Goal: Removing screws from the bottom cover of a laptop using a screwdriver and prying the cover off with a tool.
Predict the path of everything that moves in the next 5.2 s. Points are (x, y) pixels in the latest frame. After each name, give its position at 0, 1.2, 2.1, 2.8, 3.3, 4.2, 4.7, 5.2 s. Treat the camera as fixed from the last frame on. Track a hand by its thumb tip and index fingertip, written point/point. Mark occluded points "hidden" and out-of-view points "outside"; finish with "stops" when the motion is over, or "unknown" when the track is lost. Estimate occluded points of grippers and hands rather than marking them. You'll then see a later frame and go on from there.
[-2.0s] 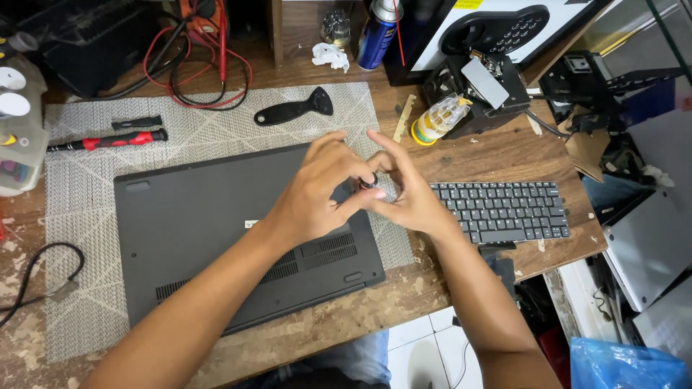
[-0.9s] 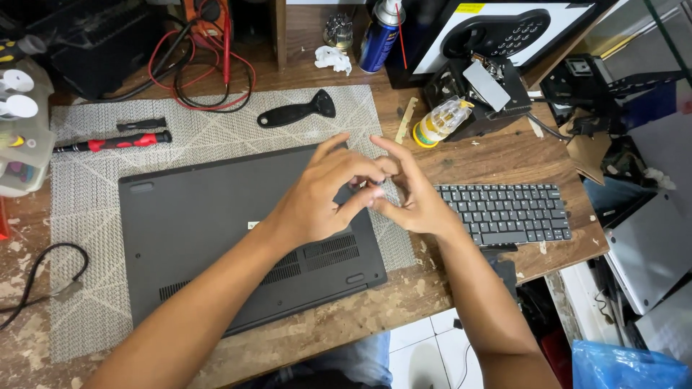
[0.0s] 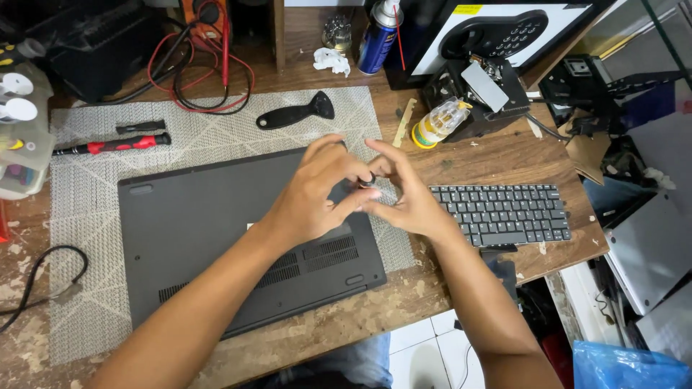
orange and black screwdriver: (367, 182) (420, 138) (397, 153) (402, 137) (398, 133) (413, 170) (405, 270) (403, 275)
left hand: (374, 193)/(374, 178) (347, 169)/(353, 142) (352, 156)/(370, 157) (346, 170)/(334, 140) (346, 165)/(332, 138) (343, 177)/(338, 173) (377, 266)/(398, 246) (415, 289)/(446, 273)
right hand: (360, 205)/(368, 138) (406, 149)/(468, 98) (377, 167)/(437, 123) (389, 145)/(445, 107) (389, 142)/(441, 102) (400, 180)/(456, 137) (390, 281)/(418, 250) (380, 273)/(408, 259)

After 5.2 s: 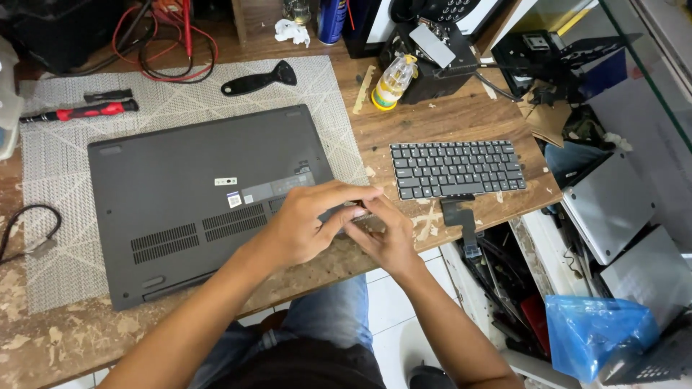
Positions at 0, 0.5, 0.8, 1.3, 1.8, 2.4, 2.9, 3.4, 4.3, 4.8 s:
orange and black screwdriver: (355, 207) (348, 209) (349, 211) (349, 216) (351, 212) (359, 209) (354, 210) (349, 209) (350, 208) (369, 188)
left hand: (360, 209)/(382, 189) (352, 213)/(380, 192) (349, 214)/(380, 190) (371, 216)/(366, 209) (372, 226)/(363, 204) (364, 218)/(376, 204) (363, 219)/(359, 207) (364, 223)/(362, 206) (360, 220)/(357, 205) (322, 225)/(319, 207)
right hand: (342, 220)/(362, 198) (344, 223)/(353, 203) (344, 224)/(355, 210) (341, 222)/(356, 208) (345, 218)/(350, 214) (356, 218)/(349, 209) (340, 227)/(348, 210) (352, 223)/(350, 209) (337, 228)/(346, 204) (358, 194)/(369, 184)

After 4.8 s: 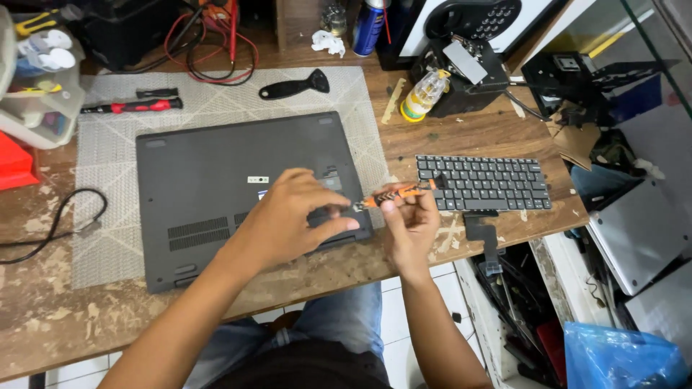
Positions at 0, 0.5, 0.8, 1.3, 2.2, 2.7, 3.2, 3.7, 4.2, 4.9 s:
orange and black screwdriver: (398, 194) (320, 211) (303, 219) (283, 230) (260, 234) (267, 229) (279, 224) (273, 224) (279, 230) (279, 232)
left hand: (352, 226)/(350, 209) (279, 208)/(291, 207) (269, 218)/(287, 215) (238, 219)/(251, 206) (267, 240)/(274, 235) (281, 248)/(263, 241) (270, 239)/(273, 224) (269, 235)/(270, 225) (287, 244)/(285, 228) (280, 247)/(284, 232)
right hand: (388, 199)/(399, 191) (300, 224)/(322, 202) (286, 232)/(300, 211) (271, 239)/(276, 230) (260, 236)/(259, 231) (261, 246)/(267, 253) (293, 236)/(279, 239) (270, 242)/(263, 238) (275, 246)/(276, 243) (279, 243)/(272, 242)

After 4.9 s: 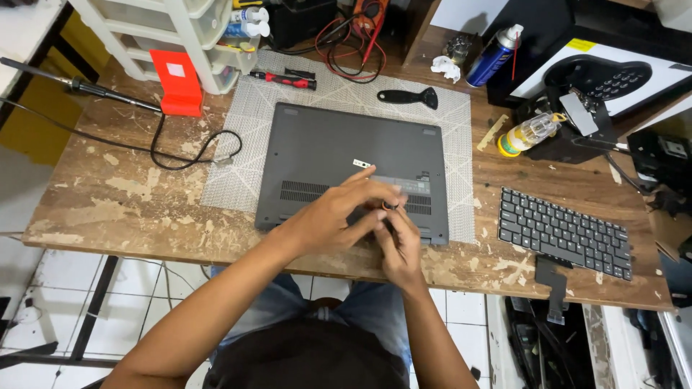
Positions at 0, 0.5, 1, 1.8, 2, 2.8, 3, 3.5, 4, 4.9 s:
orange and black screwdriver: (386, 206) (383, 212) (400, 189) (308, 177) (297, 180) (265, 196) (254, 191) (264, 198) (267, 198) (250, 198)
left hand: (389, 217)/(399, 205) (388, 225)/(396, 209) (347, 218)/(345, 210) (266, 185)/(277, 191) (265, 187)/(282, 185) (224, 198)/(235, 159) (240, 197)/(254, 174) (256, 209)/(258, 200) (273, 206)/(266, 196) (255, 209)/(245, 201)
right hand: (377, 218)/(370, 216) (368, 220)/(368, 214) (388, 191)/(391, 182) (292, 190)/(313, 166) (280, 195)/(294, 175) (250, 209)/(255, 201) (247, 204)/(255, 198) (262, 214)/(260, 210) (250, 207)/(268, 209) (249, 220)/(249, 208)

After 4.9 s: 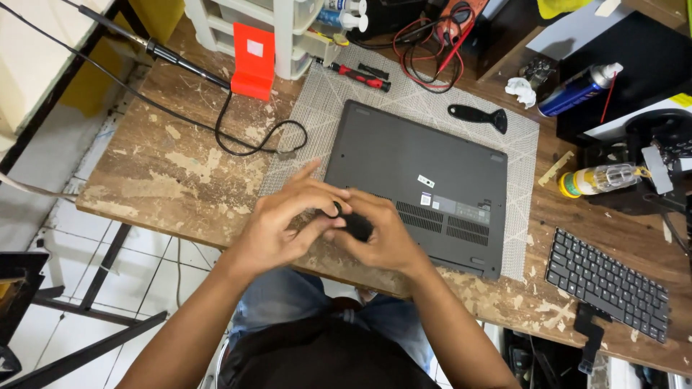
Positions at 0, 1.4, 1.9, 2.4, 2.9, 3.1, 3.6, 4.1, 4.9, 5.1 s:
orange and black screwdriver: (334, 210) (338, 203) (343, 210) (341, 211) (341, 209) (342, 207) (341, 210) (340, 206) (397, 179) (384, 184)
left hand: (339, 223)/(338, 217) (354, 216)/(347, 206) (364, 227)/(355, 209) (364, 233)/(351, 208) (360, 232)/(357, 209) (351, 222)/(355, 207) (358, 229)/(357, 210) (359, 230)/(355, 195) (335, 191)/(340, 189) (343, 187)/(351, 188)
right hand: (324, 230)/(326, 217) (327, 229)/(331, 203) (334, 225)/(335, 211) (339, 220)/(341, 210) (342, 219)/(343, 210) (329, 228)/(328, 211) (332, 222)/(334, 212) (337, 219)/(339, 212) (384, 188)/(391, 175) (361, 195)/(373, 178)

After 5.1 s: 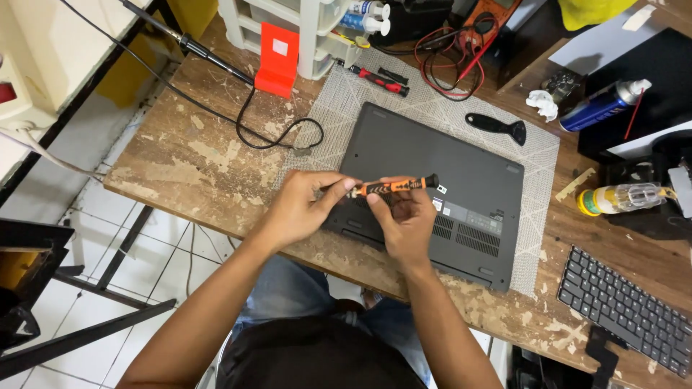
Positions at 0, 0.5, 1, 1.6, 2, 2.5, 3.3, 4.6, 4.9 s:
orange and black screwdriver: (394, 186) (493, 160) (531, 173) (557, 162) (570, 155) (622, 172) (674, 236) hidden hidden
dark gray laptop: (428, 194) (428, 194) (419, 194) (433, 185) (441, 180) (456, 177) (470, 196) (493, 203) (493, 202)
left hand: (352, 185)/(361, 187) (346, 154)/(346, 121) (368, 127)/(354, 121) (363, 106)/(376, 96) (361, 116)/(383, 85) (361, 123)/(389, 101) (387, 114)/(393, 110) (399, 115)/(389, 150) (394, 117)/(390, 140)
right hand: (370, 195)/(383, 179) (486, 164)/(482, 165) (510, 178)/(512, 188) (532, 160)/(535, 169) (540, 144)/(545, 159) (574, 156)/(597, 163) (619, 210)/(648, 218) (537, 161)/(542, 135) (514, 134)/(495, 115)

